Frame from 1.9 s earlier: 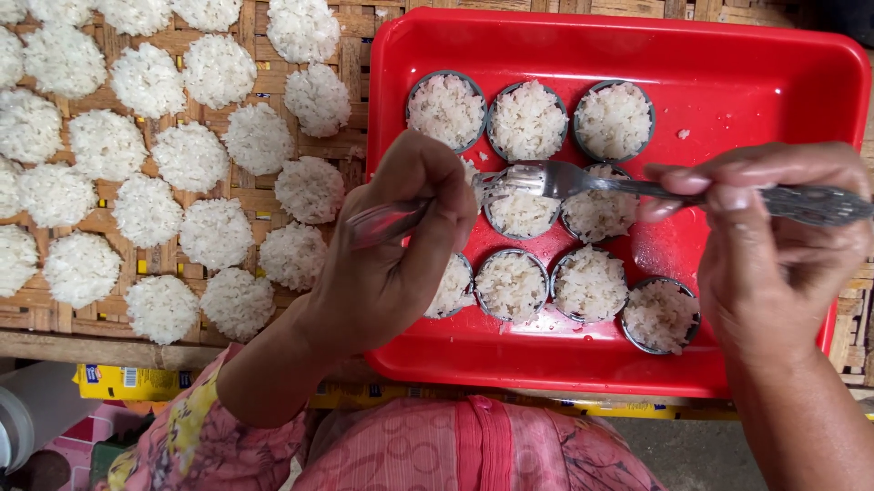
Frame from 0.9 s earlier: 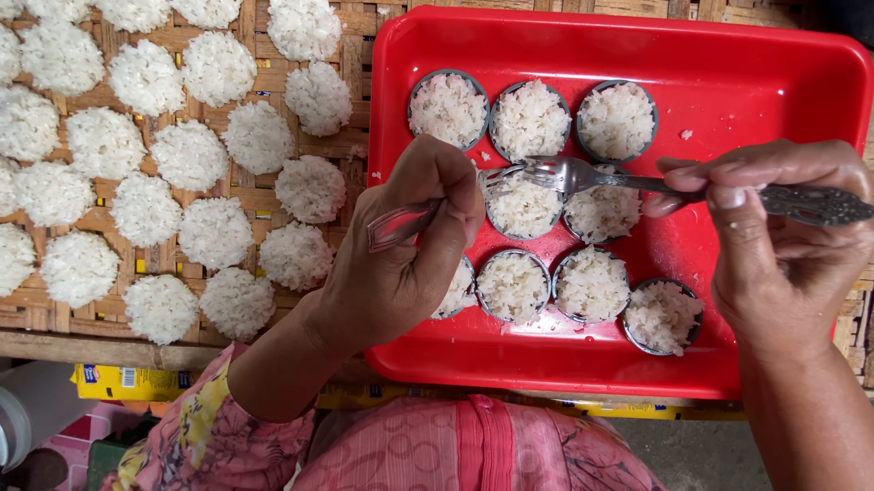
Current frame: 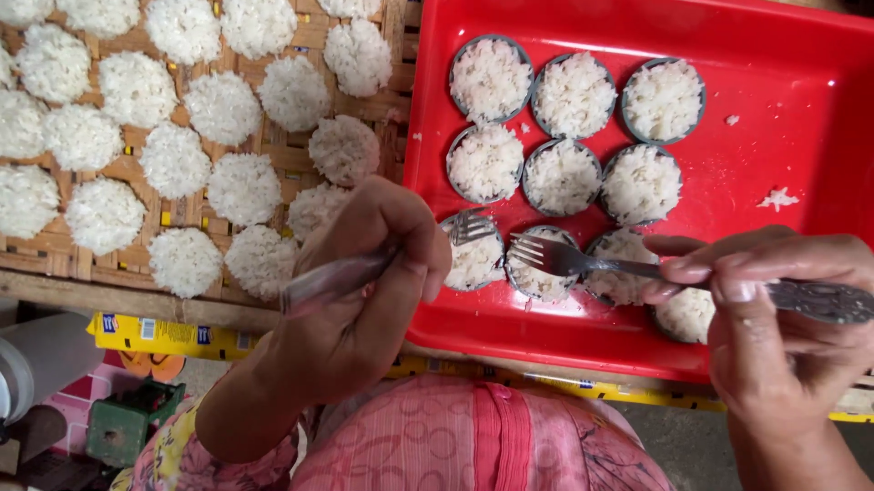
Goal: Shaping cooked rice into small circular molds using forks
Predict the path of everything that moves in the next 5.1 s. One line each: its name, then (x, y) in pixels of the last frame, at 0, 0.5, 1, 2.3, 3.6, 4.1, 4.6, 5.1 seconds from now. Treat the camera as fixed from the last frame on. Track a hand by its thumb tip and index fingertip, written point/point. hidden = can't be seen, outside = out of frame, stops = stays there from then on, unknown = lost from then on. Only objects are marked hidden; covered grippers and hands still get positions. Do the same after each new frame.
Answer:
metal fork with ridged handle: (386, 261) (388, 271) (385, 277) (354, 284) (290, 271) (352, 283) (392, 281) (401, 281)
metal fork with ornate handle: (683, 276) (659, 293) (654, 290) (636, 294) (603, 273) (612, 260) (650, 292) (634, 314)
left hand: (414, 266)/(426, 253) (411, 280)/(418, 272) (409, 286)/(412, 278) (383, 283)/(387, 282) (338, 260)/(319, 256) (384, 278)/(385, 278) (416, 281)/(426, 281) (423, 289)/(434, 282)
right hand: (739, 280)/(753, 265) (733, 295)/(732, 285) (727, 292)/(735, 283) (670, 295)/(671, 297) (635, 268)/(647, 261) (658, 255)/(678, 246) (701, 295)/(699, 295) (662, 326)/(673, 323)

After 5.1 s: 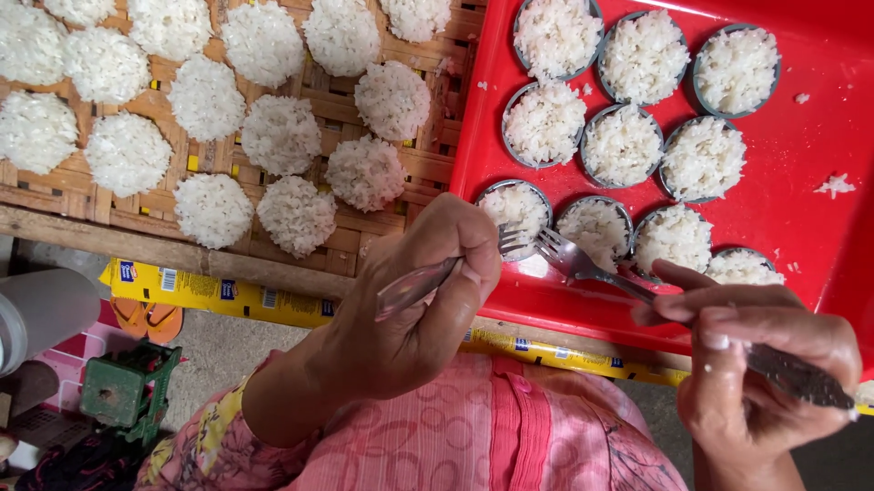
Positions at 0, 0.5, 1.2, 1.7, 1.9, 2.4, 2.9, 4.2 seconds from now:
metal fork with ridged handle: (447, 269) (444, 274) (437, 269) (430, 279) (497, 286) (504, 286) (534, 309) (555, 293)
metal fork with ornate handle: (679, 312) (710, 312) (706, 295) (745, 307) (764, 308) (786, 315) (759, 315) (758, 272)
left hand: (469, 279)/(485, 272) (471, 279)/(480, 277) (465, 271)/(472, 271) (464, 282)/(473, 275) (523, 294)/(532, 298) (528, 289)/(544, 292) (558, 317)/(570, 319) (578, 293)/(597, 300)
right hand: (710, 327)/(723, 325) (783, 338)/(784, 327) (759, 297)/(759, 298) (838, 331)/(846, 313) (869, 336)/(860, 318) outside/(848, 332) (856, 344)/(863, 330) (829, 286)/(839, 280)

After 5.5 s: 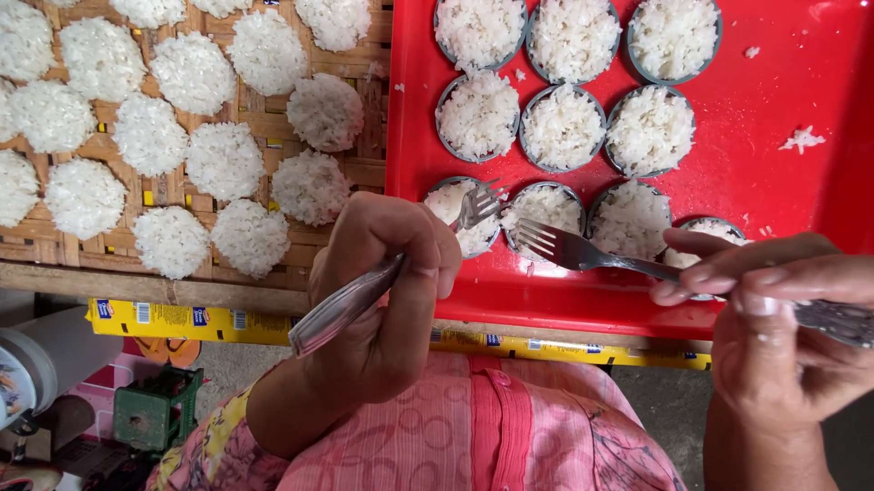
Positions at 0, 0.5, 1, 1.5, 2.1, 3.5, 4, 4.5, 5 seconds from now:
metal fork with ridged handle: (391, 270) (420, 291) (426, 290) (445, 291) (452, 307) (577, 306) (576, 306) (634, 305) (635, 307)
metal fork with ornate handle: (696, 280) (685, 255) (701, 274) (730, 275) (751, 290) (771, 310) (807, 329) (796, 335) (827, 349)
left hand: (427, 257)/(424, 255) (453, 285)/(461, 286) (456, 283)/(465, 288) (473, 286)/(483, 292) (485, 300)/(501, 303) (604, 312)/(634, 306) (596, 313)/(631, 306) (649, 312)/(705, 291) (648, 314)/(697, 305)
right hand: (764, 286)/(781, 277) (745, 262)/(762, 249) (792, 295)/(794, 280) (816, 282)/(825, 268) (847, 321)/(838, 308) (852, 329)/(857, 317) outside/(852, 350) outside/(850, 348) outside/(869, 370)

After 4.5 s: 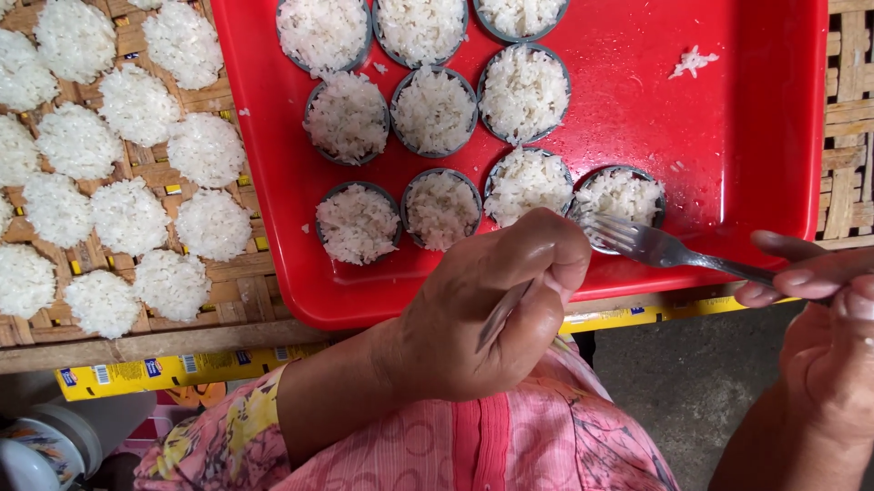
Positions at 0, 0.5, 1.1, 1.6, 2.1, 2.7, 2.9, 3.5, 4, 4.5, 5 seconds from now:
metal fork with ridged handle: (522, 289) (527, 290) (543, 279) (538, 291) (543, 304) (534, 305) (535, 313) (511, 327) (475, 287) (507, 271) (410, 255)
metal fork with ornate handle: (758, 276) (796, 284) (814, 258) (804, 261) (793, 265) (792, 283) (784, 280) (819, 258) (755, 247) (808, 227) (766, 247)
left hand: (548, 291)/(574, 264) (549, 293)/(577, 279) (562, 287)/(606, 252) (559, 301)/(601, 270) (569, 308)/(594, 298) (559, 311)/(584, 300) (561, 315)/(588, 309) (544, 320)/(554, 321) (511, 278)/(521, 272) (542, 269)/(556, 258) (454, 251)/(459, 237)
right hand: (872, 287)/(815, 280) outside/(843, 298) outside/(873, 275) unknown

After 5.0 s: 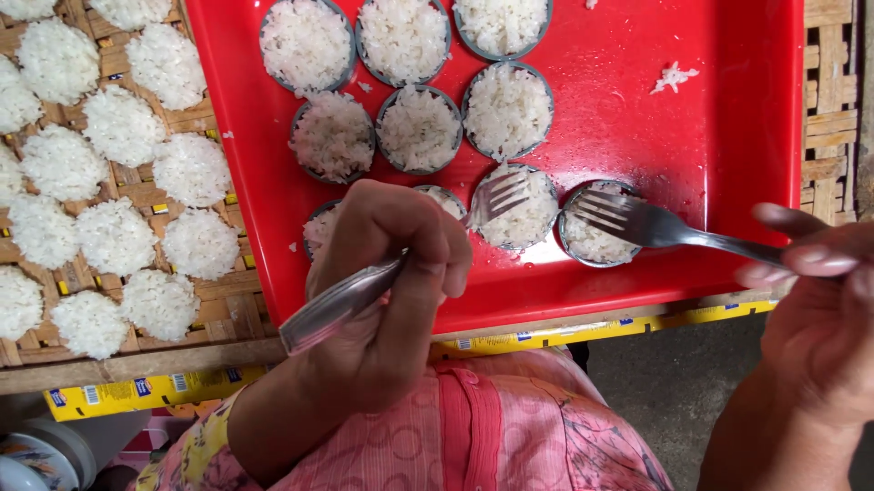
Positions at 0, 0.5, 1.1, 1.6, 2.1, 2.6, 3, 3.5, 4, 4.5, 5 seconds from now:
metal fork with ridged handle: (395, 267) (398, 274) (345, 287) (384, 274) (345, 281) (390, 274) (378, 283) (371, 282) (412, 297) (437, 292) (414, 276)
metal fork with ornate handle: (748, 250) (711, 217) (663, 228) (658, 250) (666, 252) (639, 265) (651, 247) (719, 278) (743, 259) (740, 268) (705, 238)
left hand: (438, 262)/(442, 249) (435, 270)/(437, 264) (386, 276)/(375, 270) (416, 269)/(420, 264) (377, 278)/(379, 267) (420, 267)/(429, 263) (411, 277)/(415, 276) (407, 279)/(411, 274) (443, 295)/(449, 295) (466, 299)/(480, 282) (445, 266)/(453, 266)
right hand: outside/(834, 259) (805, 228)/(812, 213) (718, 224)/(735, 218) (720, 246)/(726, 247) (747, 262)/(751, 257) (691, 268)/(703, 268) (709, 251)/(718, 248) (827, 285)/(785, 288) (855, 271)/(803, 268) (830, 291)/(791, 285) (810, 255)/(798, 244)

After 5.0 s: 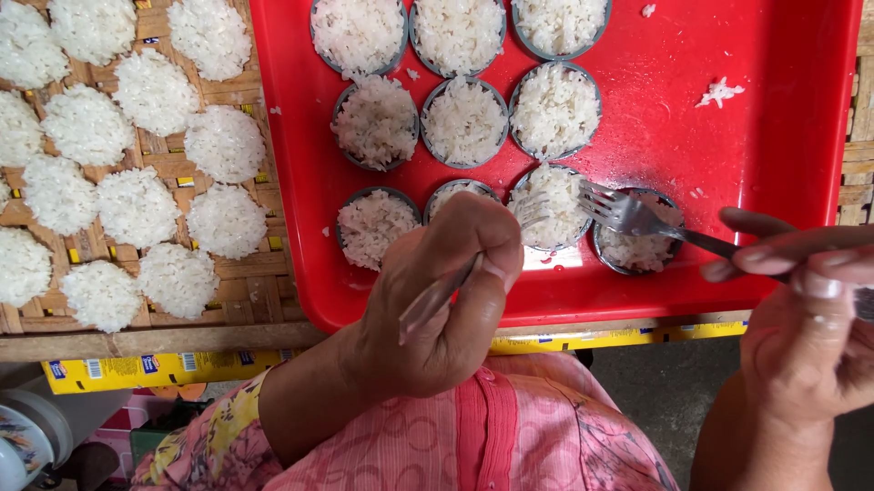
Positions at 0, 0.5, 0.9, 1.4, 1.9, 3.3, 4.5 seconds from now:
metal fork with ridged handle: (468, 269) (451, 272) (443, 268) (442, 270) (411, 260) (440, 183) (451, 184)
metal fork with ornate handle: (737, 254) (713, 284) (703, 287) (711, 251) (715, 242) (716, 162) (728, 126)
left hand: (498, 261)/(513, 261) (482, 269)/(498, 263) (473, 267)/(485, 263) (471, 272)/(483, 267) (455, 252)/(465, 249) (472, 183)/(495, 164) (480, 192)/(504, 161)
right hand: (844, 277)/(834, 266) (822, 299)/(819, 295) (785, 306)/(792, 301) (794, 268)/(799, 265) (809, 246)/(809, 238) (810, 152)/(809, 157) (821, 146)/(797, 145)

